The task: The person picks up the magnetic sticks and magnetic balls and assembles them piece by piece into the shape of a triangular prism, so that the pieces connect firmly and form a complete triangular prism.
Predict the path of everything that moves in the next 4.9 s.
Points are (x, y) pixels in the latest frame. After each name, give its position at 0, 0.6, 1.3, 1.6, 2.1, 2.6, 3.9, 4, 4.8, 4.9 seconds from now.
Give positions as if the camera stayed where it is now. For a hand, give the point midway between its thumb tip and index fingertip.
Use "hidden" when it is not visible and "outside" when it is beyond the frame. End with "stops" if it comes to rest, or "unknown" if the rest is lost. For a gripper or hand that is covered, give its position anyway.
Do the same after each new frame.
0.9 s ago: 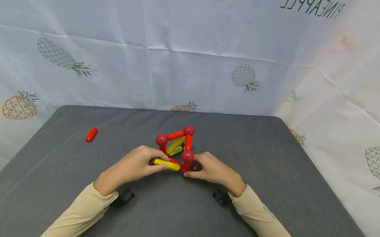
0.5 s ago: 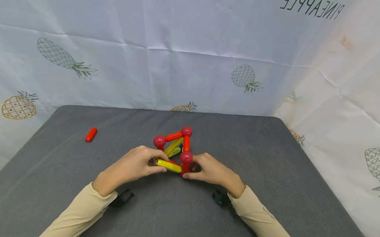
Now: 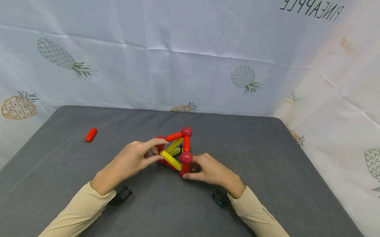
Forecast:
short red magnetic stick: (91, 135) (91, 135) (91, 135) (91, 135) (91, 135) hidden (91, 134) (92, 134) (99, 137) (100, 138)
left hand: (163, 155) (163, 151) (161, 154) (153, 148) (135, 137) (123, 134) (100, 133) (98, 133) (98, 137) (99, 138)

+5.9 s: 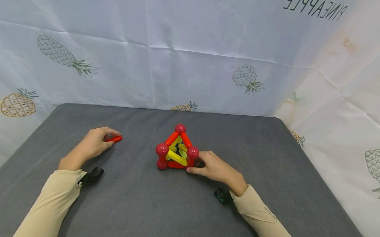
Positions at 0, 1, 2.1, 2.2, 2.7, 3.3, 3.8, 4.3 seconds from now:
short red magnetic stick: (115, 140) (129, 145) (150, 137) (152, 137) (167, 140) (175, 147) (179, 151) (178, 151)
left hand: (115, 140) (131, 146) (150, 138) (152, 138) (169, 142) (179, 150) (181, 156) (167, 156)

